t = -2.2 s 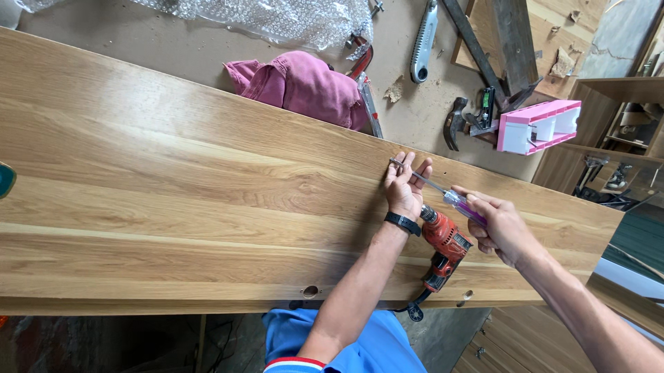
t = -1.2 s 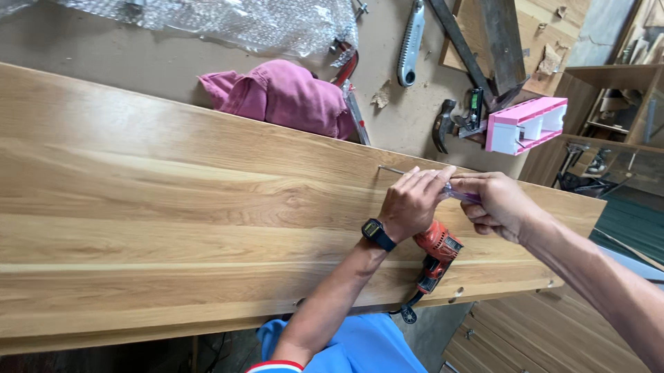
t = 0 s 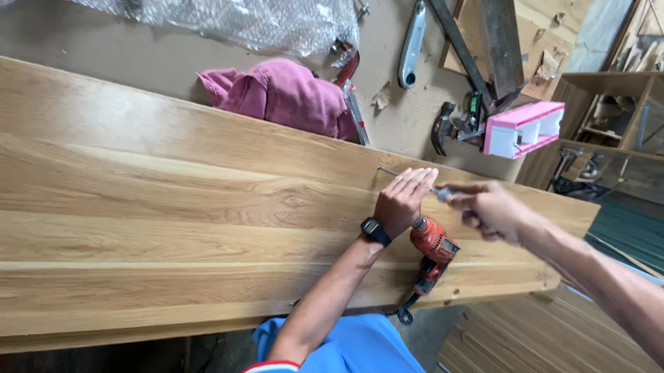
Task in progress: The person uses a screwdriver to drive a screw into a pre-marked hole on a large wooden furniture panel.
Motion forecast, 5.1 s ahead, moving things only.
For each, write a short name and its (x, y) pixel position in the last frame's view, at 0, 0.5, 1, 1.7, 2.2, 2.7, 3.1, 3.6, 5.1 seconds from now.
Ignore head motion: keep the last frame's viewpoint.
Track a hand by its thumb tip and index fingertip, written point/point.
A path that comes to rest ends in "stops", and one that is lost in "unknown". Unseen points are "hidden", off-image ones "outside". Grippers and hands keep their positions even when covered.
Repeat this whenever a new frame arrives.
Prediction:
screwdriver with clear purple handle: (441, 194) (439, 199) (432, 196) (440, 189) (440, 192) (434, 184) (448, 196) (481, 248) (443, 224)
left hand: (430, 188)/(437, 172) (426, 187)/(432, 185) (429, 187)/(425, 190) (441, 177)/(432, 181) (441, 178)/(425, 190) (428, 173)/(422, 181) (372, 182)/(380, 168) (372, 170)/(360, 143) (366, 180)/(371, 168)
right hand: (449, 202)/(444, 189) (449, 203)/(439, 196) (439, 208)/(433, 199) (448, 189)/(436, 179) (449, 198)/(438, 185) (438, 189)/(434, 180) (461, 207)/(453, 184) (469, 260)/(488, 252) (456, 235)/(452, 220)

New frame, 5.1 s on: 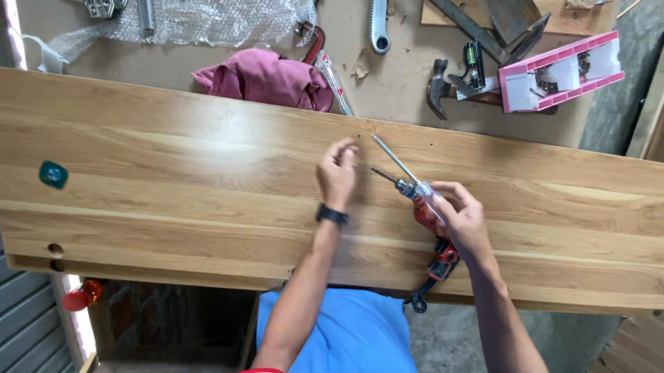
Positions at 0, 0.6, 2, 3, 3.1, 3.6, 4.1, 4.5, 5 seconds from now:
screwdriver with clear purple handle: (419, 186) (413, 180) (401, 138) (391, 161) (393, 164) (394, 152) (397, 155) (396, 152) (401, 150)
small metal screw: hidden (365, 139) (334, 134) (339, 132) stops
left hand: (349, 152)/(352, 141) (370, 147)/(374, 143) (405, 137)/(410, 140) (411, 158)/(399, 157) (417, 164)/(404, 156) (410, 153)/(399, 146) (416, 153)/(406, 149) (418, 151)/(406, 147) (424, 155)/(413, 147)
right hand: (434, 197)/(432, 183) (435, 183)/(425, 179) (386, 144)/(404, 150) (387, 176)/(392, 150) (390, 176)/(394, 152) (388, 164)/(397, 147) (388, 167)/(394, 144) (392, 161)/(400, 140) (395, 146)/(405, 141)

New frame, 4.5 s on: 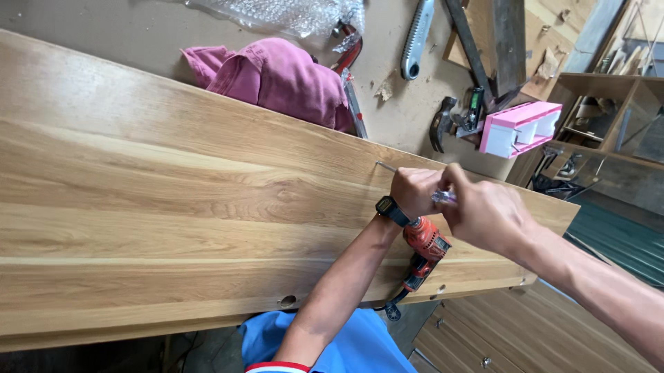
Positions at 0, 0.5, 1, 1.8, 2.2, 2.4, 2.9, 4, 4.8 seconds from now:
screwdriver with clear purple handle: (437, 196) (439, 193) (436, 194) (428, 191) (457, 210) (460, 230) (433, 241) (455, 228) (455, 207)
small metal screw: (379, 162) (381, 165) (381, 165) (390, 176) hidden hidden hidden (377, 158) (375, 154)
left hand: (456, 197)/(440, 189) (447, 194)/(441, 186) (443, 185)/(436, 188) (433, 177)/(423, 180) (346, 140)/(352, 119) (352, 145)/(357, 136) (355, 148)/(358, 139) (361, 186)/(375, 156) (357, 179)/(374, 152)
right hand: (443, 209)/(450, 188) (455, 199)/(458, 192) (451, 214)/(460, 191) (446, 214)/(449, 193) (462, 228)/(466, 211) (472, 253)/(473, 239) (446, 263)/(444, 254) (481, 233)/(470, 228) (482, 197)/(467, 209)

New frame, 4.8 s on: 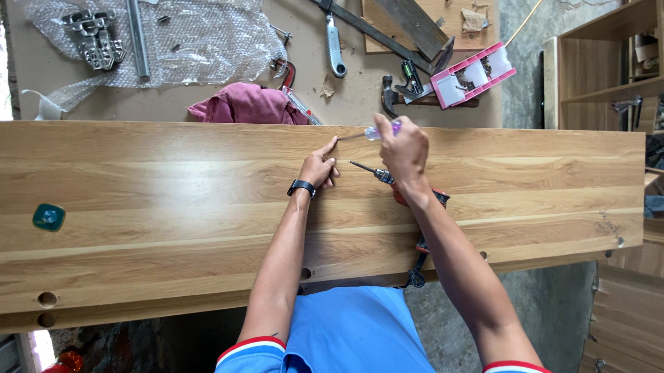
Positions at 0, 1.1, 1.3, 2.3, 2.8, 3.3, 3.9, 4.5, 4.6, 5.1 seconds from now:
screwdriver with clear purple handle: (369, 133) (352, 114) (357, 112) (351, 122) (348, 120) (349, 119) (356, 116) hidden hidden hidden
left hand: (332, 162)/(338, 138) (349, 118)/(353, 120) (353, 126)/(351, 124) (335, 141)/(341, 126) (346, 130)/(348, 124) (344, 125)/(341, 129) (355, 122)/(356, 124) (356, 126)/(351, 129) (348, 130)/(348, 122) (350, 128)/(344, 119)
right hand: (379, 114)/(384, 133) (346, 119)/(356, 114) (351, 116)/(360, 113) (343, 115)/(358, 117) (340, 122)/(349, 115) (341, 124)/(348, 117) (352, 121)/(357, 115) (352, 115)/(361, 102) (348, 124)/(353, 103) (338, 118)/(346, 104)

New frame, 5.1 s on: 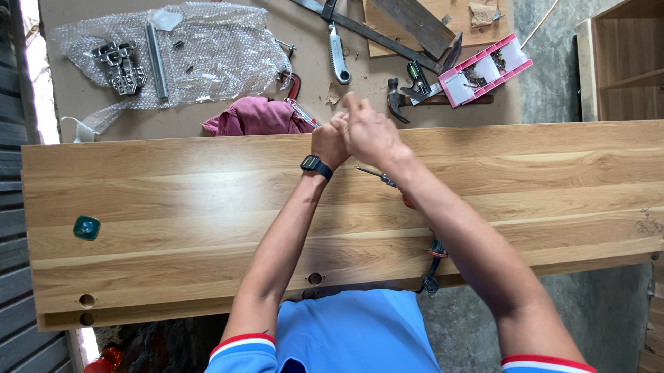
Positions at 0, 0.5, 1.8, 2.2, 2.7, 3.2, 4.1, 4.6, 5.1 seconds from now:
screwdriver with clear purple handle: hidden hidden hidden hidden hidden (401, 109) (374, 101) stops
left hand: (355, 133)/(348, 124) (351, 135)/(348, 128) (350, 151)/(353, 123) (336, 151)/(336, 139) (343, 151)/(342, 147) (341, 158)/(339, 146) (348, 151)/(346, 149) stops
right hand: (336, 125)/(345, 111) (337, 119)/(340, 100) (350, 135)/(337, 98) (345, 147)/(342, 106) (362, 137)/(354, 108) (420, 120)/(413, 101) (378, 128)/(381, 105) (378, 125)/(383, 100) (377, 125)/(383, 100)

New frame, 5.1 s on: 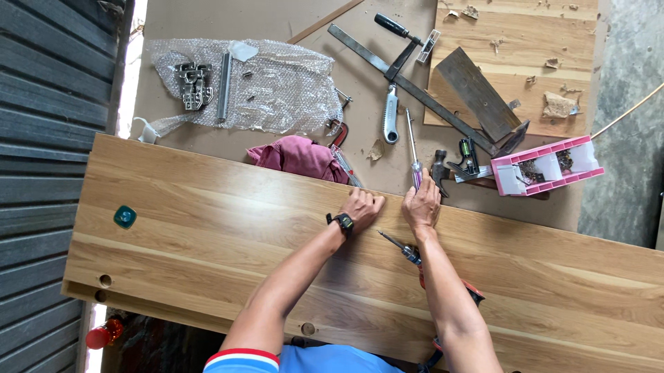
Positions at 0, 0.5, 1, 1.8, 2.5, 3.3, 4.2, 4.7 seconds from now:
metal handle in clear plastic sleeve: (345, 167) (345, 167) (339, 156) (350, 149) (274, 100) (267, 91) (270, 82) (233, 66)
left hand: (373, 205)/(373, 202) (349, 175)/(347, 183) (359, 170)/(347, 168) (360, 165)/(354, 169) (274, 95)/(271, 96) (237, 92)/(238, 81) (276, 100)/(265, 97) (232, 88)/(229, 88)

